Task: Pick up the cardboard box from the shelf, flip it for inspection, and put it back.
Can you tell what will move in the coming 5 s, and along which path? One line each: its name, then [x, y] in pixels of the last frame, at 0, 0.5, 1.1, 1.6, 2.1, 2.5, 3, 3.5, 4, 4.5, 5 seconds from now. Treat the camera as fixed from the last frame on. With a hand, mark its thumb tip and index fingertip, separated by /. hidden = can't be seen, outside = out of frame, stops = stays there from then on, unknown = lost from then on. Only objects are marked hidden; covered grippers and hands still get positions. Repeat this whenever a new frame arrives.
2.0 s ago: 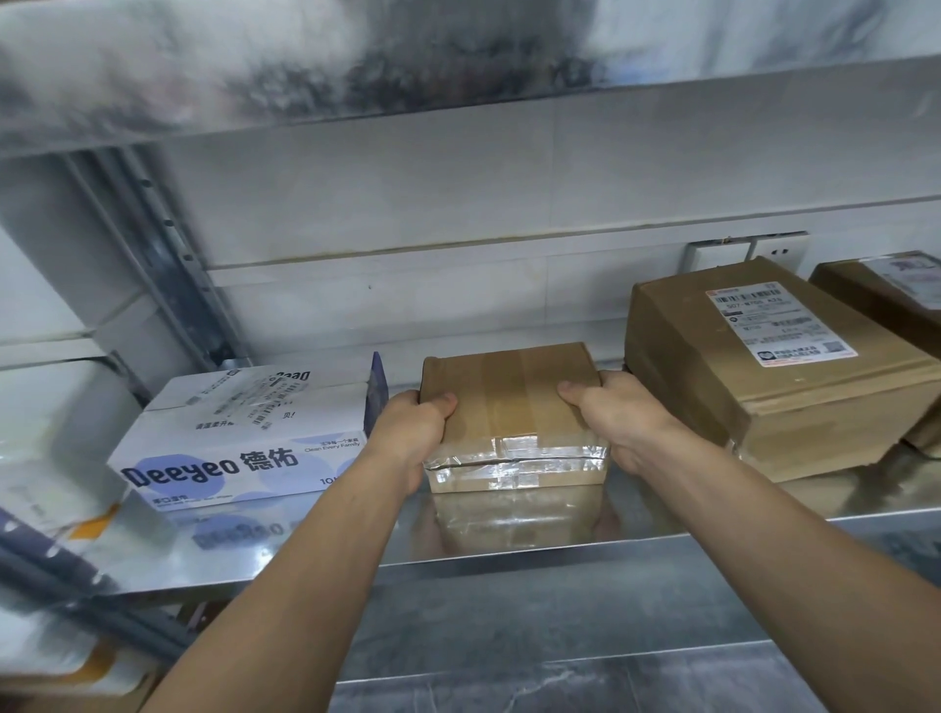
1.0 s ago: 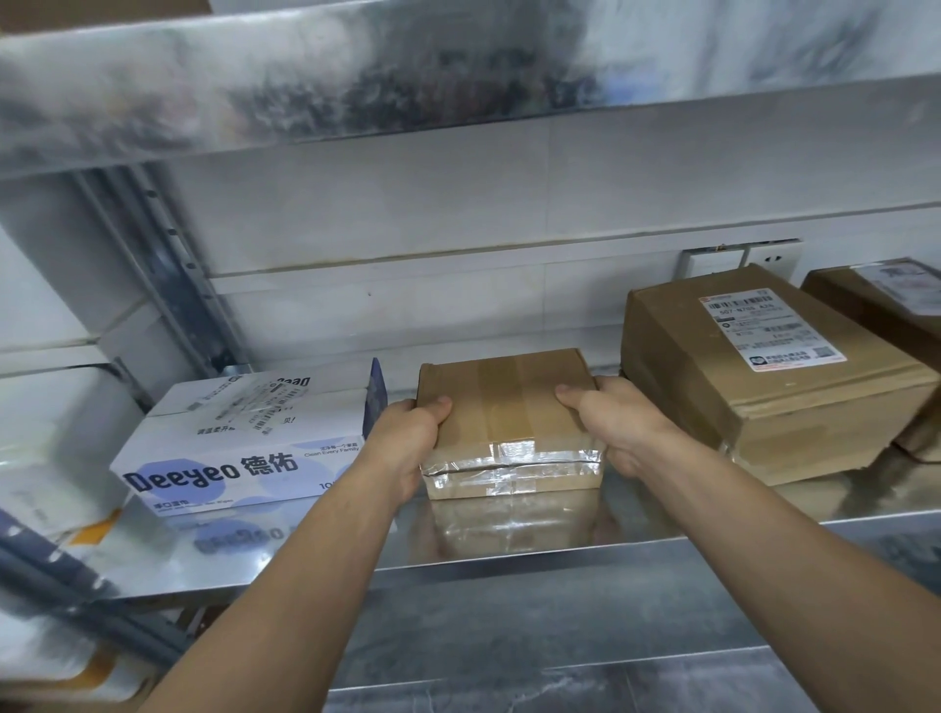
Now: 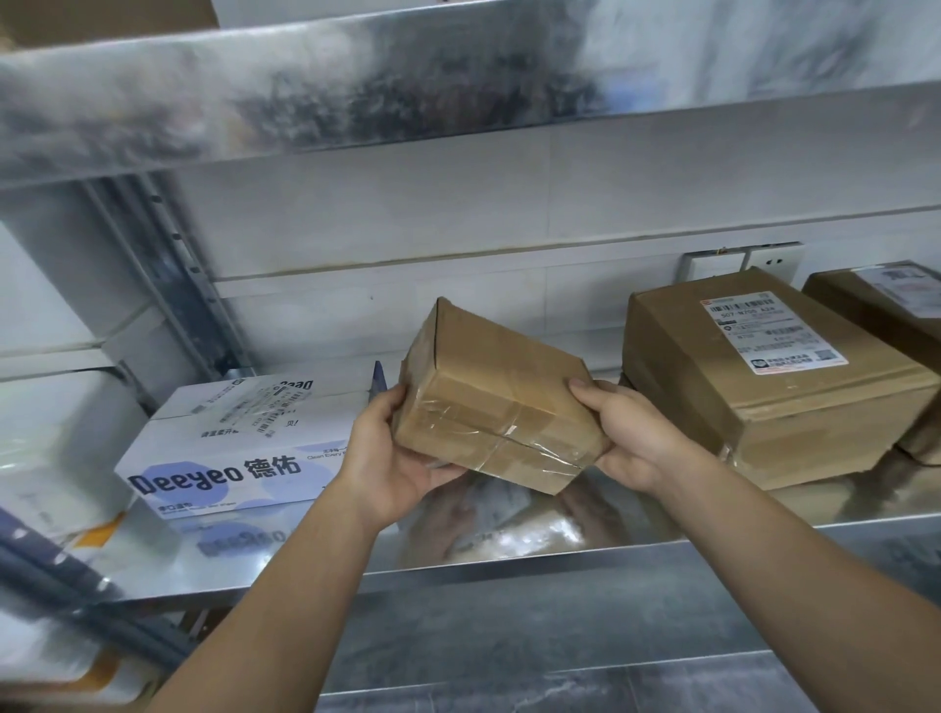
small flat taped cardboard box: [500, 397] [494, 398] [494, 403] [495, 405] [496, 403] [485, 370] [495, 409] [500, 423] [501, 430] [500, 419] [495, 395]
left hand: [411, 389]/[452, 392] [424, 353]/[454, 372] [469, 344]/[470, 357] [474, 353]/[471, 356] [474, 349]/[470, 349] [417, 309]/[448, 331] [450, 356]/[463, 356] [477, 386]/[483, 394] [475, 404]/[480, 408] [476, 396]/[476, 397] [436, 356]/[455, 370]
right hand: [565, 387]/[553, 386] [549, 384]/[532, 371] [531, 305]/[508, 360] [500, 347]/[496, 373] [501, 340]/[499, 366] [544, 296]/[521, 342] [526, 337]/[520, 354] [501, 380]/[501, 397] [505, 398]/[507, 403] [501, 391]/[508, 391] [551, 314]/[525, 338]

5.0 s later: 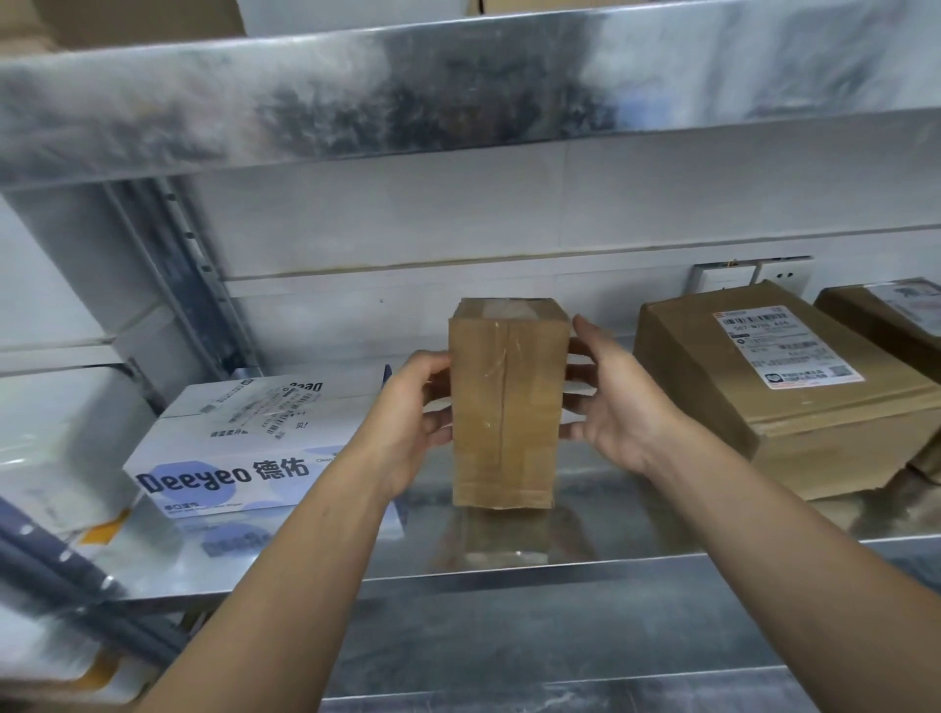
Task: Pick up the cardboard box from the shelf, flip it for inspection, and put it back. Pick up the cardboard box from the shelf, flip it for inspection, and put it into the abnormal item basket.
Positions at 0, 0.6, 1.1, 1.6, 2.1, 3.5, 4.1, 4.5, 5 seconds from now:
small flat taped cardboard box: [507, 403] [510, 411] [513, 411] [543, 404] [526, 402] [512, 413] [510, 407] [501, 408] [501, 408]
left hand: [450, 362]/[468, 377] [476, 363]/[475, 381] [476, 358]/[480, 381] [450, 406]/[472, 425] [419, 382]/[430, 386] [431, 357]/[393, 353] [424, 333]/[421, 344] [546, 280]/[542, 291] [715, 331]/[685, 325]
right hand: [566, 323]/[538, 346] [530, 348]/[530, 357] [534, 354]/[531, 357] [593, 347]/[570, 355] [610, 389]/[607, 361] [578, 373]/[550, 394] [577, 363]/[548, 389] [697, 263]/[672, 292] [918, 275]/[876, 313]

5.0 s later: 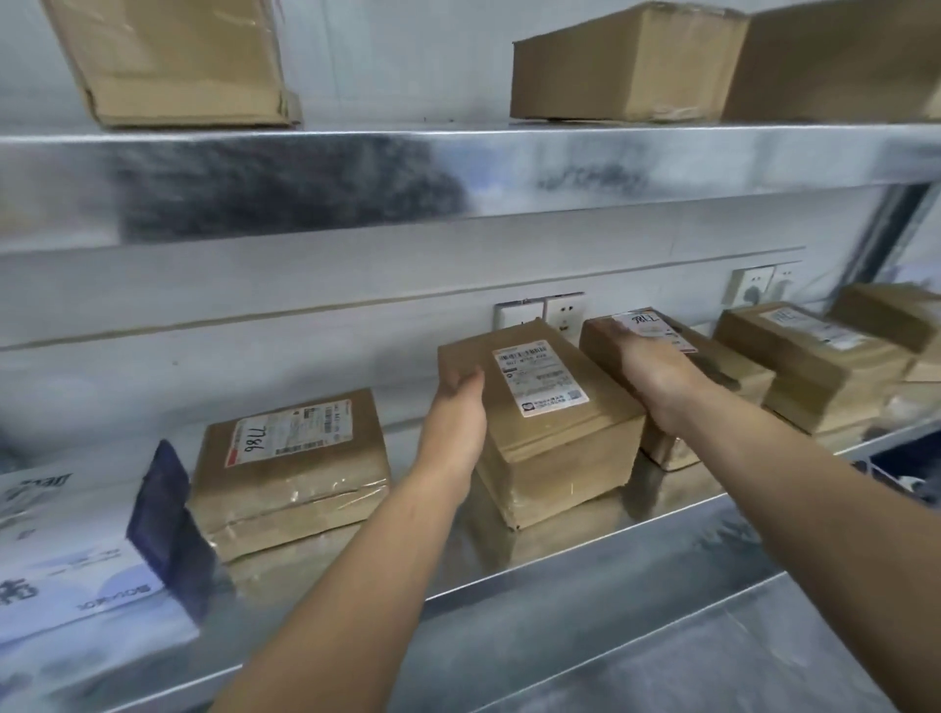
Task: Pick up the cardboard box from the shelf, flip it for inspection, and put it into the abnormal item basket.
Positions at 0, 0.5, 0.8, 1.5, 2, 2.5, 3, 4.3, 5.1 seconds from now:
larger cardboard box with shipping label and loose flap: [541, 422] [554, 413] [551, 408] [546, 416] [550, 411] [564, 383] [551, 395] [556, 373] [558, 397]
left hand: [473, 372]/[460, 366] [489, 382]/[473, 379] [484, 383]/[476, 397] [464, 392]/[495, 413] [475, 406]/[503, 418] [491, 385]/[503, 379] [468, 400]/[477, 382] [467, 382]/[477, 369] [464, 358]/[488, 371]
right hand: [607, 315]/[601, 342] [598, 364]/[575, 393] [595, 362]/[574, 387] [602, 357]/[574, 392] [588, 361]/[567, 393] [608, 356]/[583, 387] [615, 361]/[594, 370] [604, 357]/[589, 359] [617, 323]/[596, 326]

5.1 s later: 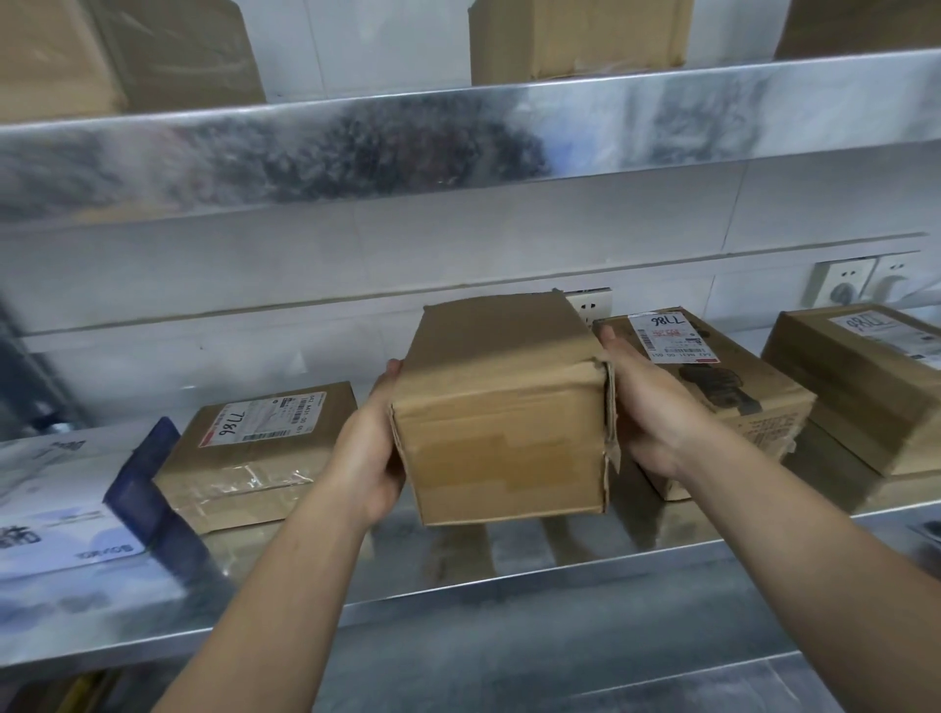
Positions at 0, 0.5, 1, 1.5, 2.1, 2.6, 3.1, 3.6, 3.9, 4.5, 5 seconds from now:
larger cardboard box with shipping label and loose flap: [506, 407] [509, 419] [522, 422] [504, 411] [499, 416] [500, 411] [492, 398] [488, 425] [487, 421] [478, 417] [496, 400]
left hand: [403, 358]/[440, 373] [408, 374]/[449, 387] [413, 364]/[440, 358] [387, 386]/[404, 373] [418, 376]/[462, 390] [417, 381]/[460, 391] [411, 374]/[420, 368] [405, 368]/[422, 358] [401, 369]/[416, 356] [406, 393]/[412, 384] [410, 377]/[437, 376]
right hand: [594, 326]/[574, 329] [594, 338]/[559, 352] [594, 334]/[557, 365] [595, 386]/[565, 399] [558, 398]/[527, 427] [552, 389]/[528, 403] [551, 387]/[533, 364] [553, 387]/[534, 354] [554, 393]/[535, 354] [548, 398]/[536, 364] [560, 356]/[547, 352]

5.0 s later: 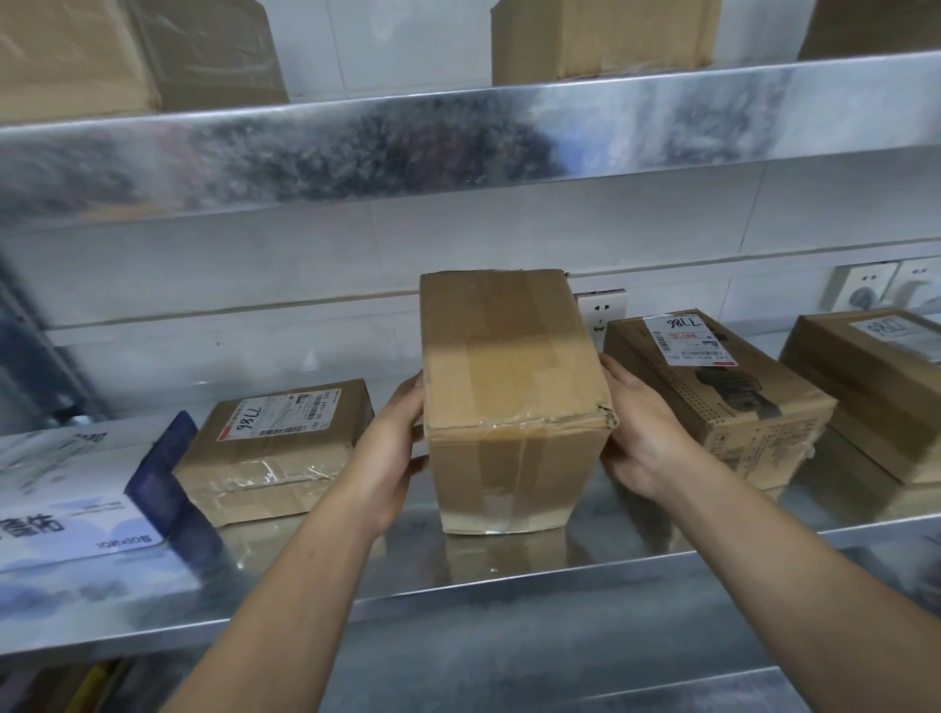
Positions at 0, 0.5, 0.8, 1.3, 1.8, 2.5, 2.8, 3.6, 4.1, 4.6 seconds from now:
larger cardboard box with shipping label and loose flap: [512, 400] [497, 386] [501, 421] [499, 436] [504, 435] [504, 429] [513, 434] [499, 445] [497, 452] [505, 455]
left hand: [426, 375]/[453, 374] [443, 382]/[449, 376] [419, 371]/[434, 367] [405, 372]/[451, 382] [422, 391]/[455, 386] [421, 392]/[441, 376] [442, 377]/[457, 387] [426, 403]/[422, 381] [437, 421]/[440, 418] [445, 422]/[444, 418]
right hand: [577, 356]/[563, 353] [566, 360]/[550, 369] [572, 361]/[554, 353] [587, 347]/[558, 352] [567, 370]/[561, 371] [574, 391]/[558, 364] [567, 381]/[564, 351] [569, 379]/[533, 416] [530, 400]/[526, 422] [538, 406]/[530, 425]

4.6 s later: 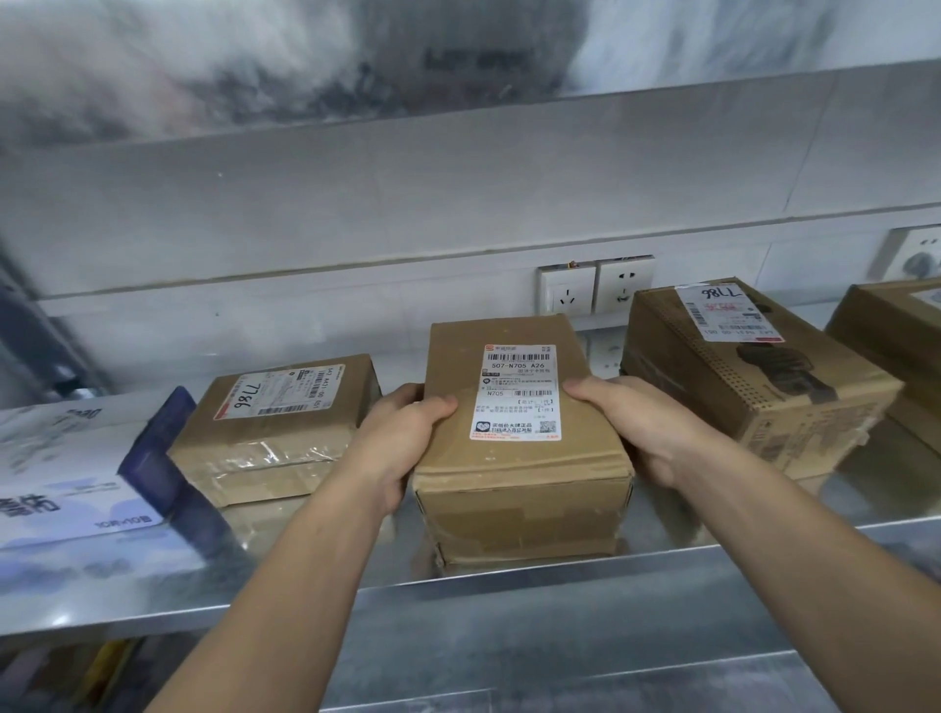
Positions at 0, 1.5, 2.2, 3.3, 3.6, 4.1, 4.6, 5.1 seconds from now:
larger cardboard box with shipping label and loose flap: [522, 438] [527, 385] [520, 394] [519, 394] [522, 390] [517, 353] [525, 405] [529, 430]
left hand: [456, 402]/[455, 397] [405, 276]/[448, 336] [453, 314]/[459, 339] [446, 325]/[453, 351] [448, 319]/[454, 350] [372, 264]/[433, 325] [408, 314]/[435, 344] [471, 388]/[463, 379]
right hand: [559, 385]/[549, 405] [622, 244]/[581, 292] [554, 302]/[560, 333] [552, 309]/[560, 325] [555, 295]/[560, 322] [635, 222]/[589, 286] [601, 293]/[578, 329] [560, 373]/[575, 375]

